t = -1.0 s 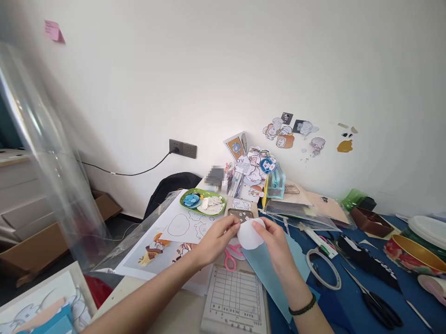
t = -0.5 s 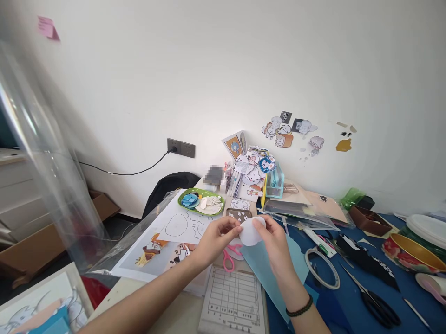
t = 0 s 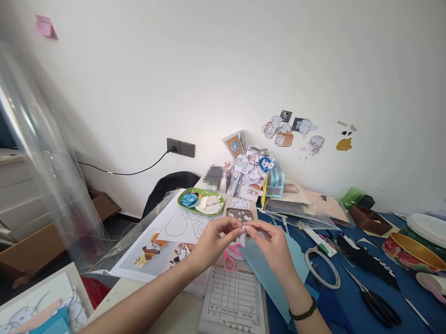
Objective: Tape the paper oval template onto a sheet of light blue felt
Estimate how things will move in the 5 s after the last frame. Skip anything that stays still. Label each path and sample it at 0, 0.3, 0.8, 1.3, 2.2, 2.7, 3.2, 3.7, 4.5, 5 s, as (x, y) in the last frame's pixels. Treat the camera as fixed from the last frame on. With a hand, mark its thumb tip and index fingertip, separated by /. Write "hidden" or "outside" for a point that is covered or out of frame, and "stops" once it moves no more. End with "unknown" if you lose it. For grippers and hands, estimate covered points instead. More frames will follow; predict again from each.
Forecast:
white paper oval template: (242, 238) (242, 238) (242, 239) (221, 197) (242, 212) (266, 205) (246, 209) (246, 192) (308, 225) (266, 201)
white tape backing strip: hidden hidden hidden (277, 208) (238, 230) stops
left hand: (245, 229)/(244, 232) (245, 229)/(244, 234) (245, 229)/(245, 235) (213, 202)/(214, 204) (229, 213)/(231, 217) (220, 202)/(233, 210) (239, 173)/(271, 185) (235, 153)/(273, 145) (246, 148)/(281, 155) (261, 158)/(296, 175)
right hand: (246, 226)/(241, 227) (248, 226)/(240, 225) (249, 230)/(243, 233) (279, 217)/(274, 214) (249, 220)/(245, 216) (271, 216)/(269, 213) (243, 250)/(237, 222) (274, 176)/(261, 179) (316, 207)/(324, 214) (276, 183)/(286, 158)

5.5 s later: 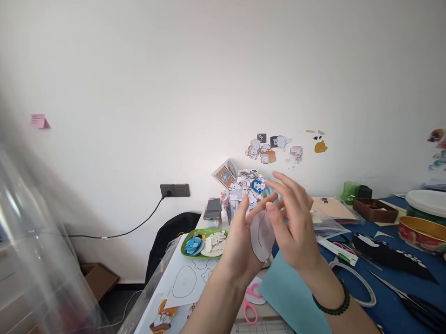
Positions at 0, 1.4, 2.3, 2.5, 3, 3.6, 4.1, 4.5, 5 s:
white paper oval template: (262, 236) (267, 207) (279, 225) (277, 238) (288, 220) (274, 209) (294, 226) (306, 229) (307, 228)
left hand: (249, 193)/(279, 194) (261, 209)/(255, 211) (284, 211)/(275, 219) (280, 214)/(274, 214) (278, 216)/(272, 226) (268, 209)/(257, 222) (300, 233)/(283, 239) (321, 244)/(311, 230) (296, 225)/(288, 244)
right hand: (272, 205)/(262, 184) (284, 197)/(284, 205) (304, 192)/(251, 189) (307, 195)/(247, 200) (325, 183)/(278, 178) (345, 173)/(300, 167) (327, 183)/(272, 178) (349, 185)/(289, 174) (356, 185)/(284, 180)

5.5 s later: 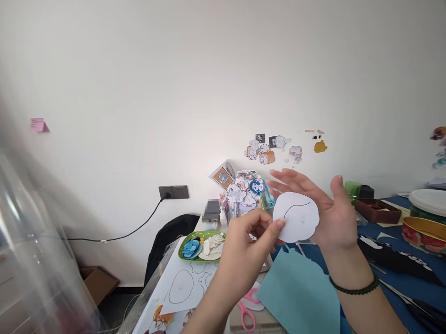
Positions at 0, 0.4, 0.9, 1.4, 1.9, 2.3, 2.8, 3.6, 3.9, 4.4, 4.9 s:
white paper oval template: (296, 217) (290, 217) (317, 210) (297, 217) (287, 220) (282, 215) (276, 200) (278, 228) (270, 224) (280, 216) (271, 209)
left hand: (284, 221)/(276, 242) (288, 221)/(277, 232) (284, 216)/(284, 233) (279, 217)/(277, 230) (273, 215)/(273, 219) (272, 216)/(271, 228) (266, 207)/(263, 217) (280, 213)/(274, 208) (247, 197)/(238, 199) (267, 208)/(272, 207) (258, 207)/(255, 216)
right hand: (343, 173)/(287, 171) (333, 184)/(267, 182) (373, 185)/(316, 164) (336, 198)/(272, 185) (314, 203)/(257, 191) (304, 206)/(254, 188) (333, 175)/(284, 170) (307, 193)/(250, 191) (289, 194)/(239, 193) (297, 192)/(257, 183) (329, 174)/(287, 166)

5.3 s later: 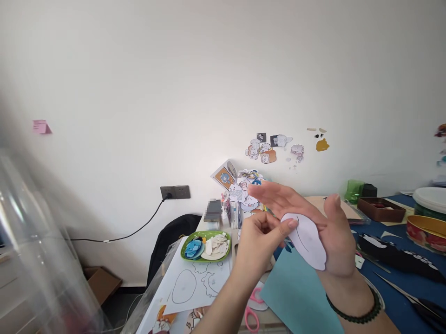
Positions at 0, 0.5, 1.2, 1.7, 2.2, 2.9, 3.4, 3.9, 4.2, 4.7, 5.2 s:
white paper oval template: (305, 240) (290, 260) (318, 240) (291, 241) (286, 229) (267, 242) (315, 220) (301, 232) (318, 220) (292, 229) (287, 219)
left hand: (295, 217)/(279, 235) (282, 218)/(273, 224) (277, 211)/(276, 206) (279, 221)/(286, 223) (269, 216)/(268, 224) (279, 213)/(247, 200) (334, 251)/(316, 222) (339, 251)/(315, 218) (305, 228)/(300, 213) (279, 212)/(274, 217) (270, 212)/(270, 222)
right hand: (331, 187)/(261, 187) (314, 198)/(256, 200) (371, 190)/(294, 171) (331, 217)/(262, 191) (338, 172)/(289, 170) (299, 200)/(247, 196) (384, 189)/(308, 166) (361, 193)/(294, 178) (389, 190)/(308, 169) (335, 200)/(265, 196) (321, 180)/(283, 175)

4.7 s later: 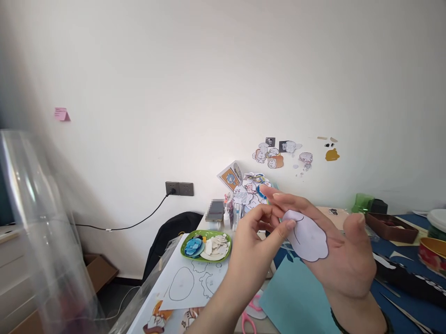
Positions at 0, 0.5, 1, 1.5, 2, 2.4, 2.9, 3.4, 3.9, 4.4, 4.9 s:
white paper oval template: (306, 236) (299, 226) (278, 216) (261, 229) (274, 241) (265, 230) (333, 227) (281, 221) (282, 228) (312, 237) (267, 220)
left hand: (292, 217)/(286, 222) (281, 217)/(280, 226) (226, 185)/(252, 178) (233, 187)/(268, 182) (252, 194)/(290, 190) (243, 189)/(261, 177) (219, 184)/(241, 175) (285, 216)/(277, 184) (290, 232)/(291, 200) (308, 237)/(320, 214) (252, 190)/(278, 189)
right hand: (359, 211)/(281, 199) (338, 189)/(297, 181) (278, 211)/(282, 222) (282, 207)/(288, 194) (302, 199)/(291, 178) (275, 210)/(270, 202) (326, 217)/(328, 228) (294, 203)/(283, 213) (331, 195)/(333, 172) (342, 247)/(298, 181) (287, 204)/(278, 204)

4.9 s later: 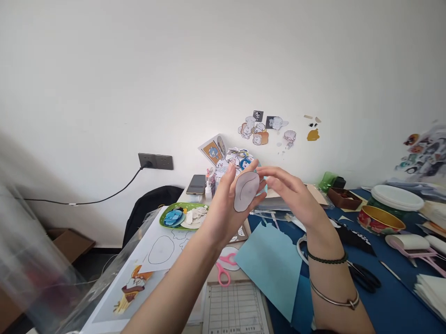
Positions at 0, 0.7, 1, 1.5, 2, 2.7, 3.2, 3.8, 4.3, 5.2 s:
white paper oval template: (246, 191) (290, 181) (243, 201) (237, 197) (234, 195) (231, 192) (239, 189) (275, 168) (223, 202) (236, 202)
left hand: (232, 160)/(259, 162) (210, 156)/(237, 153) (229, 163)/(256, 167) (240, 167)/(260, 169) (250, 200)/(264, 205) (233, 179)/(250, 142) (245, 179)/(238, 137) (194, 151)/(232, 141) (192, 159)/(246, 144) (223, 165)/(249, 158)
right hand: (267, 176)/(258, 177) (300, 170)/(298, 179) (240, 193)/(251, 192) (288, 175)/(269, 161) (264, 200)/(268, 220) (234, 196)/(234, 203) (247, 191)/(255, 199) (277, 176)/(281, 185) (248, 183)/(254, 184) (267, 176)/(262, 165)

